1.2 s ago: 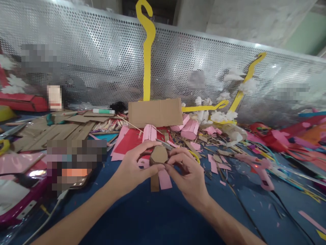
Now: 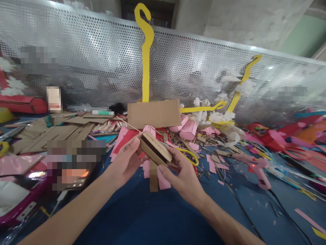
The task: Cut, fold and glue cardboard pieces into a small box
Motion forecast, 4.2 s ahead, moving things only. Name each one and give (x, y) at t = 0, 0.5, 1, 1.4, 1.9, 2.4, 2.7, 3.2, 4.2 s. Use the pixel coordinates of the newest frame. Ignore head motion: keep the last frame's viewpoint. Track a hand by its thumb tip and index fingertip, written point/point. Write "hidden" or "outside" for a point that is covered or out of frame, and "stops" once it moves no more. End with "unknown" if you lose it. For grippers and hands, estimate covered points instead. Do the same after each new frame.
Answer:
small brown cardboard prism box: (155, 150) (163, 147) (163, 147) (163, 148) (163, 148) (163, 148) (163, 148) (163, 148) (150, 147)
yellow-handled scissors: (185, 153) hidden hidden hidden hidden hidden hidden hidden (177, 153)
left hand: (140, 138)/(148, 136) (148, 147)/(152, 137) (147, 148)/(152, 136) (146, 147)/(151, 138) (148, 147)/(150, 141) (147, 149)/(151, 141) (147, 149)/(151, 141) (147, 147)/(150, 141) (144, 142)/(152, 140)
right hand: (160, 167)/(162, 149) (177, 155)/(178, 141) (177, 156)/(179, 140) (179, 154)/(178, 142) (181, 148)/(174, 143) (181, 149)/(174, 143) (181, 149)/(174, 143) (180, 149)/(174, 146) (183, 158)/(180, 153)

